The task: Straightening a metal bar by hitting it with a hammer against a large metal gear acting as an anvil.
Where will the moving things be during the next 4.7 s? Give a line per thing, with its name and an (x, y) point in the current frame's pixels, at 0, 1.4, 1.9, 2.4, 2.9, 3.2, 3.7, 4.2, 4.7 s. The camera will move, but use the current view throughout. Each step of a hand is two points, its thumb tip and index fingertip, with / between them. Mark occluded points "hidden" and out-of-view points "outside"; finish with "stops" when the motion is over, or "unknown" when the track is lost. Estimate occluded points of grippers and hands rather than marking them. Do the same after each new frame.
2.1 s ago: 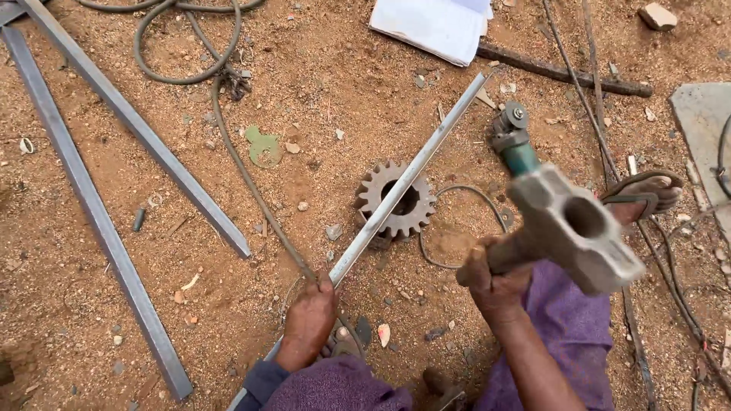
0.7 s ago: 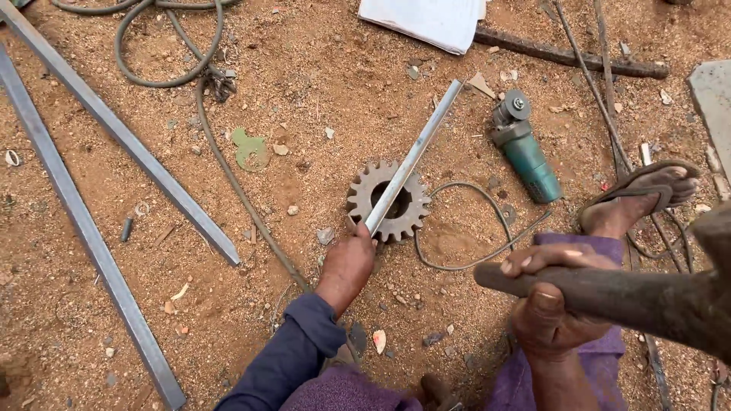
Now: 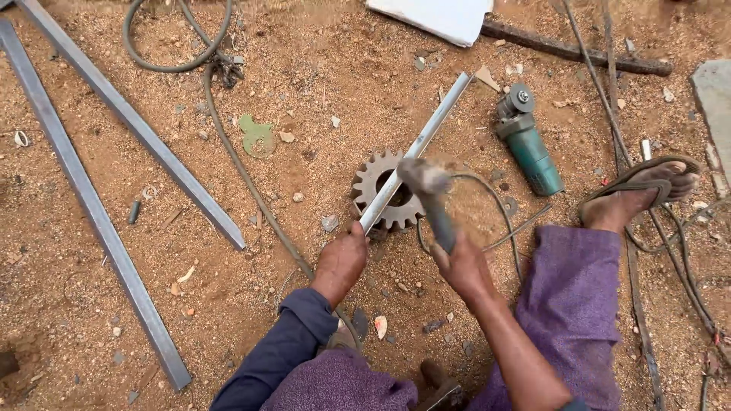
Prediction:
grey steel angle bar: (365, 223) (73, 143) (595, 165) (573, 229) (579, 235) (577, 249) (560, 253) (550, 248) (390, 218)
steel-handled hammer: (437, 217) (456, 322) stops
left hand: (365, 239)/(351, 235) (328, 216)/(336, 196) (527, 299)/(485, 218) (589, 276)/(590, 299) (594, 242)/(621, 279) (599, 242)/(614, 266) (592, 234)/(583, 240) (585, 249)/(562, 235) (377, 260)/(378, 231)
right hand: (444, 241)/(457, 228) (365, 249)/(396, 194) (575, 198)/(543, 148) (647, 113)/(569, 99) (656, 121)/(519, 120) (601, 121)/(525, 116) (570, 136)/(527, 127) (560, 140)/(514, 133) (424, 172)/(407, 176)

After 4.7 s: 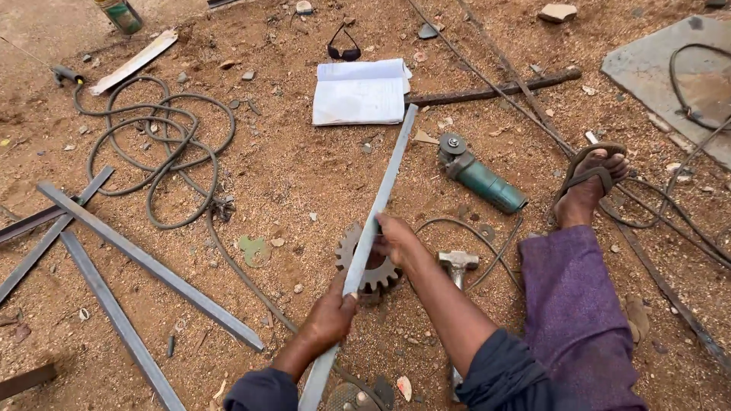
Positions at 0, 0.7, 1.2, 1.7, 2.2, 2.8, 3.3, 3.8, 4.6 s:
grey steel angle bar: (360, 258) (338, 251) (349, 264) (353, 257) (358, 265) (356, 262) (337, 248) (320, 273) (441, 228)
steel-handled hammer: (457, 308) (444, 283) (452, 201) (427, 191) (410, 226) (459, 286) (445, 297) (444, 312) (447, 318)
left hand: (353, 294)/(350, 271) (313, 309)/(307, 283) (330, 339)/(322, 302) (315, 370)/(317, 336) (327, 410)/(320, 371) (325, 406)/(318, 378) (307, 300)/(315, 306) (253, 383)/(264, 379) (467, 270)/(475, 259)
right hand: (379, 213)/(368, 221) (440, 294)/(442, 294) (419, 238)/(435, 224) (419, 249)/(431, 238) (417, 266)/(427, 249) (455, 313)/(464, 303) (432, 303)/(440, 300) (430, 303)/(435, 288) (441, 209)/(421, 208)

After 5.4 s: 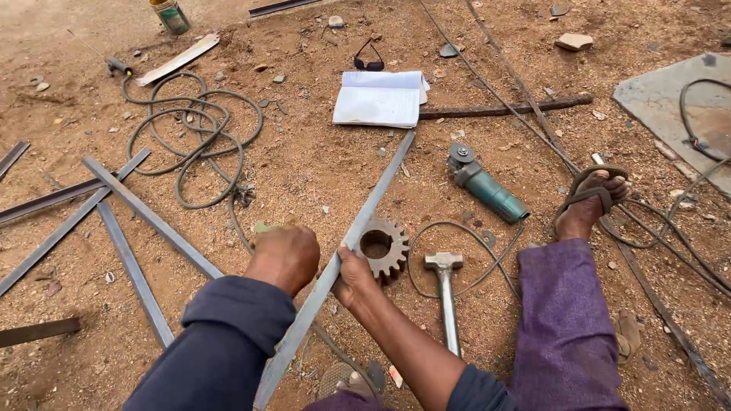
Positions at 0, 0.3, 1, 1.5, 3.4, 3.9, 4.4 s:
grey steel angle bar: (346, 248) (347, 234) (358, 239) (357, 261) hidden (361, 293) (365, 218)
steel-handled hammer: (448, 308) (448, 308) (437, 283) (475, 202) (462, 161) (447, 291) (450, 304)
left hand: (315, 255)/(306, 245) (338, 244)/(329, 227) (312, 320)/(300, 310) (318, 350)/(310, 354) unknown
right hand: (344, 242)/(335, 249) (324, 284)/(325, 279) (430, 287)/(432, 285) (444, 216)/(467, 193) (431, 200)/(443, 200) (439, 288)/(445, 290) (440, 302)/(450, 308)

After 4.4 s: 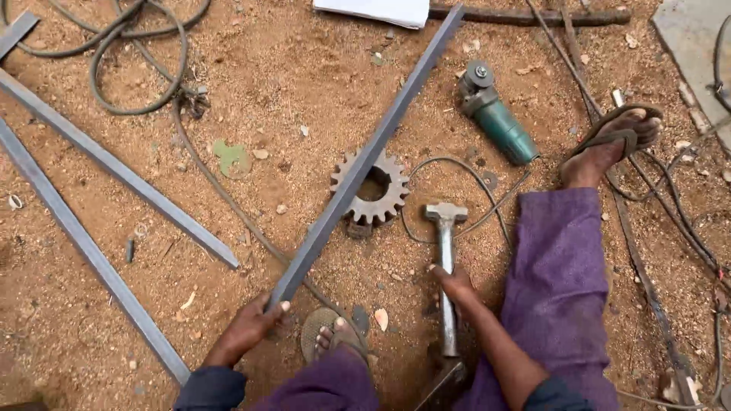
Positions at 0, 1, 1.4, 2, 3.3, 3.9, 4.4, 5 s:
grey steel angle bar: (360, 169) (432, 208) (363, 198) (378, 183) (381, 173) (373, 171) (374, 186) (366, 184)
steel-handled hammer: (447, 274) (433, 268) (451, 268) (589, 260) (573, 198) (429, 192) (565, 197) (450, 254)
left hand: (283, 308)/(282, 311) (425, 277)/(419, 263) (300, 325)/(294, 318) (354, 249)/(335, 233) (349, 252)/(341, 250) (363, 250)/(348, 243) (349, 315)/(331, 303) (313, 336)/(302, 310)
right hand: (433, 269)/(441, 272) (433, 242)/(420, 248) (440, 250)/(437, 251) (498, 231)/(539, 210) (482, 213)/(508, 193) (418, 221)/(434, 207) (474, 201)/(488, 192) (441, 249)/(453, 252)

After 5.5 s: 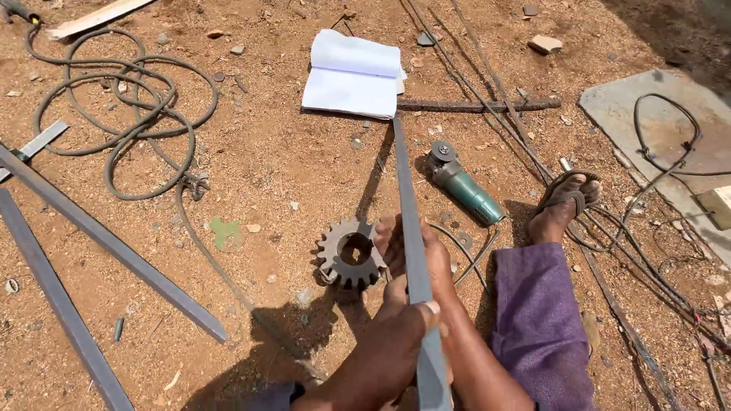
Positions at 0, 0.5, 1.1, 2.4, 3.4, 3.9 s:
grey steel angle bar: (413, 245) (447, 236) (432, 246) (351, 221) (346, 239) (352, 229)
steel-handled hammer: hidden hidden hidden (480, 204) (410, 240) (420, 220)
left hand: (429, 307)/(427, 279) (472, 274)/(474, 259) (454, 284)/(453, 277) (332, 257)/(321, 262) (328, 278)/(314, 281) (328, 272)/(324, 270)
right hand: (426, 217)/(397, 218) (442, 199)/(424, 192) (435, 206)/(407, 205) (458, 260)/(474, 230) (402, 266)/(412, 252) (409, 247)/(425, 234)

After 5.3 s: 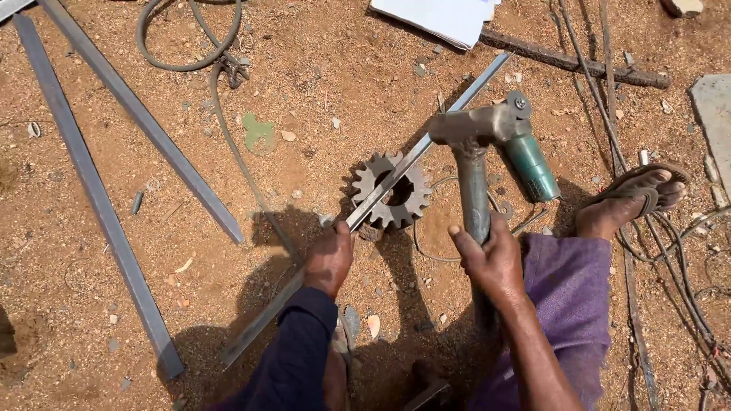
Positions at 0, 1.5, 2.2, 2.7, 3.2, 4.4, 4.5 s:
grey steel angle bar: (371, 202) (390, 157) (414, 169) (463, 138) (498, 323) (429, 211) (418, 205)
steel-handled hammer: (475, 205) (474, 252) (474, 252) (474, 252) hidden (438, 302) (443, 291)
left hand: (350, 237)/(341, 239) (338, 217)/(328, 211) (354, 235)/(348, 220) (406, 219)/(410, 186) (521, 357)/(530, 367) (385, 277)/(372, 265) (372, 259)/(360, 251)
right hand: (455, 240)/(473, 228) (425, 360)/(427, 351) (697, 191)/(649, 178) (519, 247)/(490, 248) (520, 282)/(483, 281) (442, 277)/(463, 274) (430, 296)/(458, 295)

